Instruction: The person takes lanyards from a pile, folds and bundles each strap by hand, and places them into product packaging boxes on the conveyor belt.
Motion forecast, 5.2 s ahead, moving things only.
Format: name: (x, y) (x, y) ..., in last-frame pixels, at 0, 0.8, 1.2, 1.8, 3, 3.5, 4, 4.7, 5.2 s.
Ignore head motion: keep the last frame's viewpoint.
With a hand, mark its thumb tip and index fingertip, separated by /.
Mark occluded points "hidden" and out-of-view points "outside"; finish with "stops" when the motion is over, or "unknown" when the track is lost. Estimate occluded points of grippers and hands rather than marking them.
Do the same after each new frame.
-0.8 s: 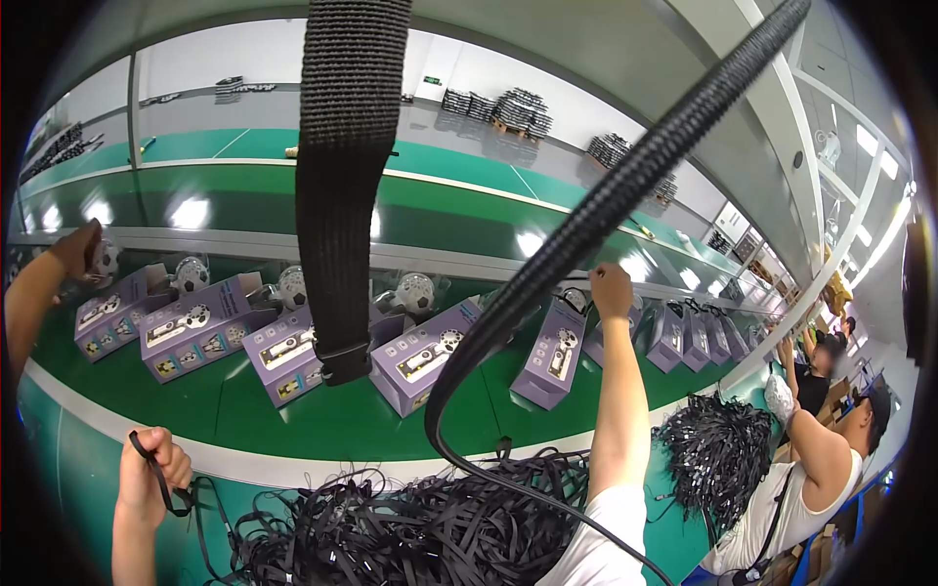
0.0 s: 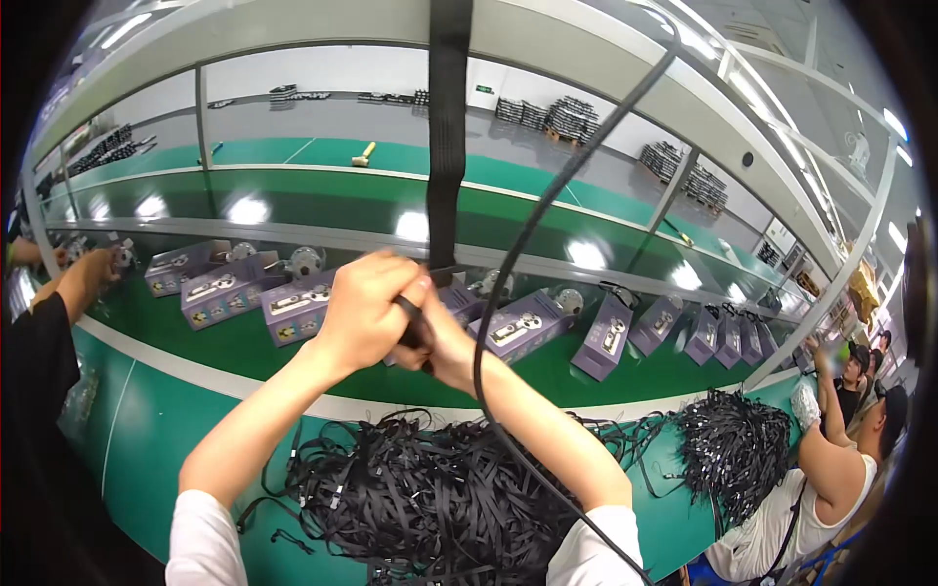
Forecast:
black lanyard: (415, 325) (514, 259) (513, 283) hidden hidden hidden hidden hidden hidden
black lanyard: hidden hidden hidden (239, 429) (121, 427) (168, 430) (215, 283) (225, 349) (225, 349)
left hand: (422, 282)/(404, 290) (281, 369)/(286, 346) (275, 450)/(258, 442) (254, 380)/(251, 399) (106, 485)/(86, 426) (142, 437)/(144, 415) (235, 307)/(238, 308) (269, 466)/(262, 448) (282, 445)/(279, 437)
right hand: (428, 265)/(391, 324) (522, 237)/(521, 247) (513, 283)/(514, 269) (248, 445)/(271, 369) (126, 455)/(142, 307) (175, 440)/(205, 463) (211, 283)/(228, 292) (260, 384)/(260, 358) (278, 460)/(282, 442)

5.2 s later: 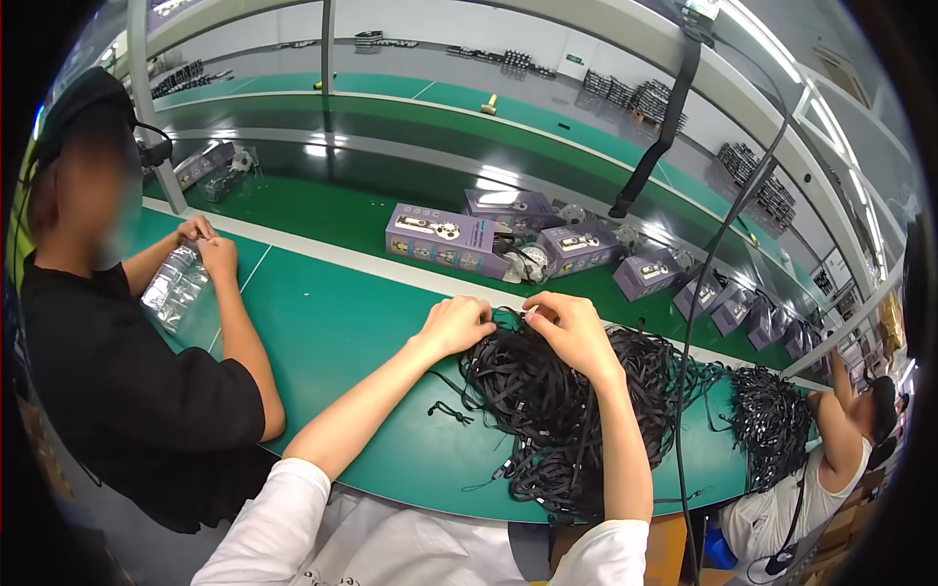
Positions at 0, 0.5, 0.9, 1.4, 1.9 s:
black lanyard: (506, 312) (570, 154) (623, 134) (552, 226) (582, 213)
left hand: (488, 326)/(482, 321) (575, 81)/(565, 92) (605, 287)/(604, 265) (556, 142)/(592, 171) (639, 258)/(637, 260)
right hand: (533, 319)/(531, 309) (568, 234)/(557, 250) outside/(637, 31) (570, 183)/(572, 189) (598, 145)/(608, 168)

